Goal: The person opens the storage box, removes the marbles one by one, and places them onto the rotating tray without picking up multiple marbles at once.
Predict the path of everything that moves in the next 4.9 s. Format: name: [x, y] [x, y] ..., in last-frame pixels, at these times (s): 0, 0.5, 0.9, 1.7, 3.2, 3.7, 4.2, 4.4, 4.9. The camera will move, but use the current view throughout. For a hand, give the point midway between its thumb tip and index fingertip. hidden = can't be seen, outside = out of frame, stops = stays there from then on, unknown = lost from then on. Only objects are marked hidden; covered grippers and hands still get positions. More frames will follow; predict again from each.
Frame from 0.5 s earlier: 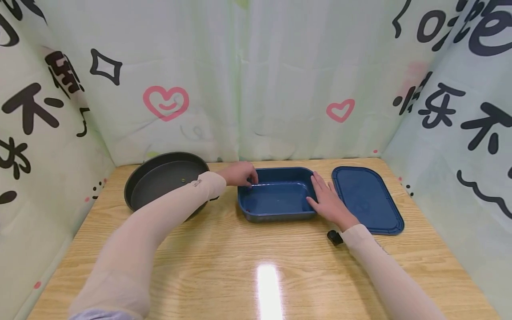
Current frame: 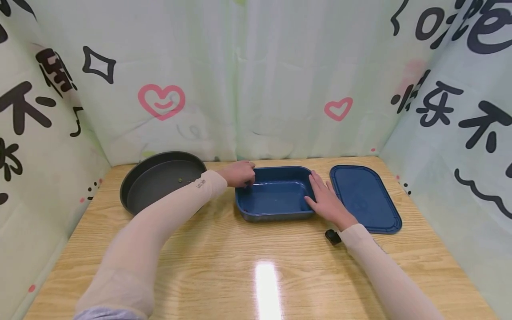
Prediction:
dark blue marble: hidden hidden hidden hidden [174, 156] [166, 166] [173, 172] [174, 174] [175, 176]
left hand: [257, 185] [254, 183] [256, 184] [257, 183] [185, 157] [176, 166] [183, 173] stops

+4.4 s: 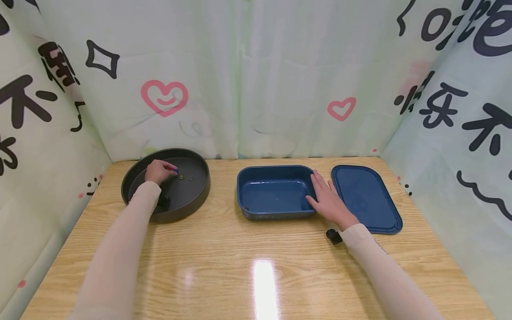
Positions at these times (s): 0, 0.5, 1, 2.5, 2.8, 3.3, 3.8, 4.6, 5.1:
yellow glass marble: hidden hidden hidden hidden hidden [262, 200] [263, 194] [249, 170] [224, 155]
left hand: [185, 171] [185, 173] [183, 168] [262, 210] [264, 209] [270, 202] [271, 194] [257, 171] [233, 157]

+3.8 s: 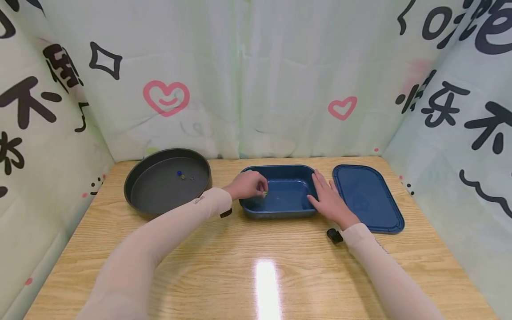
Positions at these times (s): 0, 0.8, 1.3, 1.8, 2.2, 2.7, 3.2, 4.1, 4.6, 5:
yellow glass marble: [264, 194] [249, 170] [225, 155] [196, 148] [175, 150] [168, 165] [168, 176] stops
left hand: [272, 194] [258, 171] [234, 156] [206, 150] [185, 151] [177, 166] [178, 176] [175, 173] [176, 161] [199, 152]

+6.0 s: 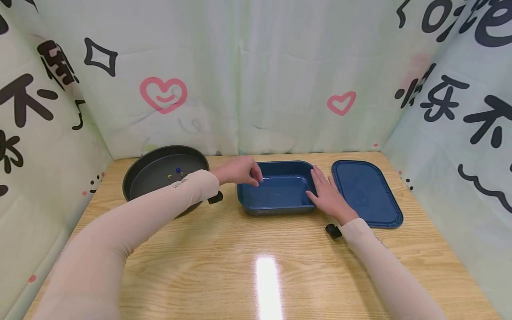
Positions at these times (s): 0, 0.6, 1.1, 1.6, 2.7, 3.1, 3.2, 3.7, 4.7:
teal glass marble: hidden hidden hidden hidden [255, 183] [244, 176] [240, 172] [218, 157] [165, 149]
left hand: [266, 185] [268, 205] [263, 205] [260, 204] [263, 187] [252, 177] [249, 173] [227, 159] [175, 150]

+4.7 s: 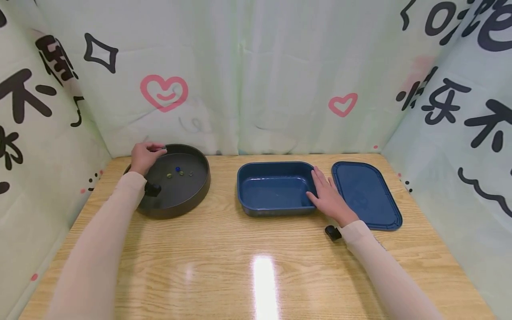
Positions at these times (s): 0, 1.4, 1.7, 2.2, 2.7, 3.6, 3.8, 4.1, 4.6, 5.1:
teal glass marble: [165, 148] hidden hidden hidden hidden [186, 164] stops
left hand: [175, 149] [178, 163] [176, 159] [194, 145] [242, 164] [262, 205] [261, 205] [261, 205] [265, 204] [266, 198]

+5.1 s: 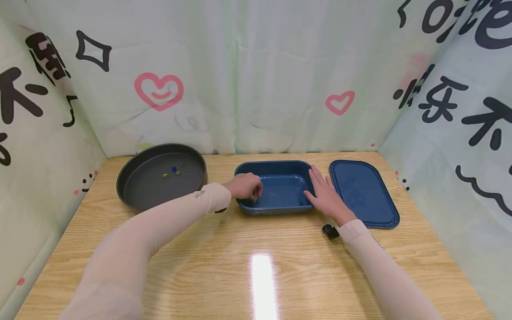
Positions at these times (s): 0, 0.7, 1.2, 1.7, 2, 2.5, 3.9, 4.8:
yellow-green glass marble: [254, 197] [255, 169] [232, 151] [186, 141] [166, 143] [157, 159] [162, 172] [162, 172]
left hand: [263, 198] [264, 171] [241, 152] [197, 139] [178, 143] [168, 158] [163, 167] [200, 139]

